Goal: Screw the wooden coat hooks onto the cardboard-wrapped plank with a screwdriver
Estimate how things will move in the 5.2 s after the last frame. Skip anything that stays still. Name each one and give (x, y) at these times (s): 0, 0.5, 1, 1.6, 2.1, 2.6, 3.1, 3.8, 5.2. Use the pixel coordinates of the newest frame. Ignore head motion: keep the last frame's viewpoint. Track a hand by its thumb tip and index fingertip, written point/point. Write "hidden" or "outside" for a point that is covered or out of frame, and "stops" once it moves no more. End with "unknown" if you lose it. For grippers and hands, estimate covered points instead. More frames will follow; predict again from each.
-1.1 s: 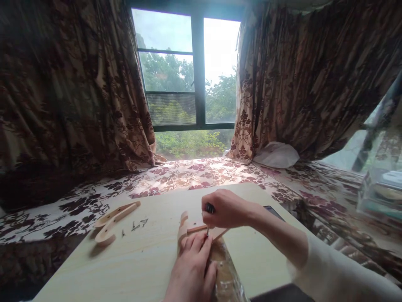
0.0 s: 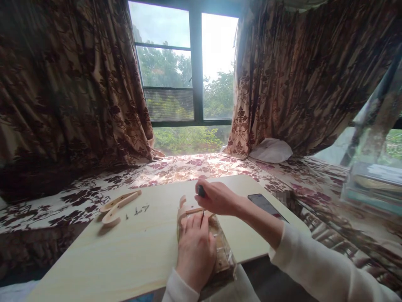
right hand: (196, 198)/(196, 189) (198, 194)/(198, 187) (197, 197)/(197, 192) (200, 195)/(200, 188) (199, 195)/(199, 188) (199, 195)/(199, 188) (200, 194)/(202, 190) (199, 191)/(202, 187) (201, 189)/(204, 187)

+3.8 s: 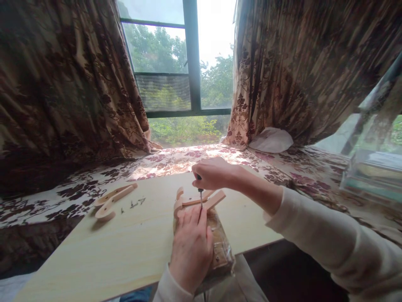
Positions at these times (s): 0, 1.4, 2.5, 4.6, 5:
black-handled screwdriver: (200, 185) (201, 184) (200, 187) (200, 198) (200, 196)
left hand: (205, 226)/(207, 207) (207, 225)/(207, 207) (207, 226)/(207, 207) (198, 247)/(205, 230) (211, 255)/(204, 223)
right hand: (194, 184)/(198, 179) (196, 181)/(200, 179) (197, 184)/(198, 184) (198, 195)/(198, 194) (196, 194)/(197, 192)

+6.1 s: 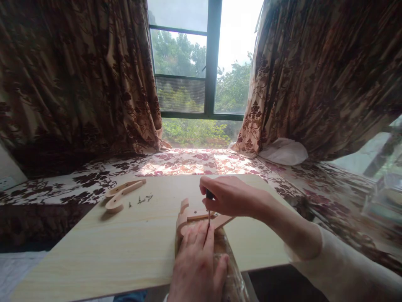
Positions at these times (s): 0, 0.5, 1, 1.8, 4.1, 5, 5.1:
black-handled screwdriver: (209, 200) (210, 201) (212, 201) (210, 200) (218, 197) (210, 201) (210, 201)
right hand: (207, 200)/(205, 195) (209, 200)/(208, 199) (211, 200)/(210, 198) (207, 198)/(209, 195) (215, 194)/(220, 197) (206, 198)/(207, 196) (206, 201)/(206, 196)

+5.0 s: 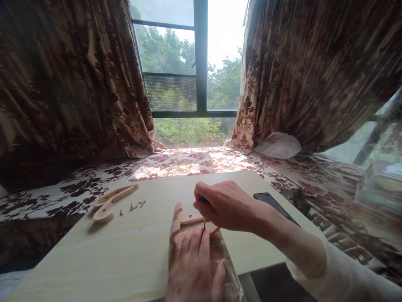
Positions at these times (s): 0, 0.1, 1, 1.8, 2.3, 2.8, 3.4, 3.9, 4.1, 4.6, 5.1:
left hand: (216, 260)/(210, 230) (217, 260)/(210, 230) (217, 260)/(210, 229) (217, 258)/(212, 229) (218, 259)/(213, 231) (218, 258)/(213, 228) (220, 258)/(214, 229) (223, 262)/(215, 231) (226, 266)/(215, 234) (229, 269)/(217, 238) (220, 262)/(215, 231)
right hand: (199, 204)/(200, 201) (199, 206)/(199, 201) (202, 200)/(205, 201) (200, 202)/(201, 201) (202, 200)/(204, 202) (202, 197)/(206, 200) (202, 203)/(206, 198) (200, 203)/(201, 200) (203, 205)/(201, 199) (207, 204)/(206, 204) (201, 203)/(201, 200)

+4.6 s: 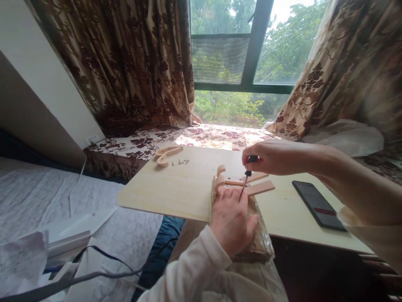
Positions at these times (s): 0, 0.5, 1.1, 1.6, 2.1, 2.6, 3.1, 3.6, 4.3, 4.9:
left hand: (258, 217)/(251, 195) (251, 211)/(250, 190) stops

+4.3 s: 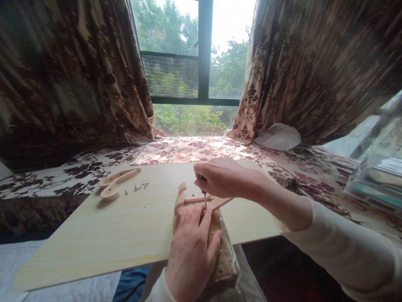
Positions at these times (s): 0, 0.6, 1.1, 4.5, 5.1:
black-handled screwdriver: (204, 185) (207, 185) (207, 182) (194, 167) (196, 169)
small metal screw: (205, 210) (205, 210) (204, 210) (192, 179) (194, 183)
left hand: (215, 230)/(212, 207) (215, 232)/(213, 207) (214, 232)/(211, 207) (195, 202)/(200, 189) (195, 202)/(198, 192)
right hand: (200, 181)/(204, 181) (204, 181)/(206, 179) (203, 177)/(199, 172) (194, 168)/(192, 166) (196, 169)/(192, 166)

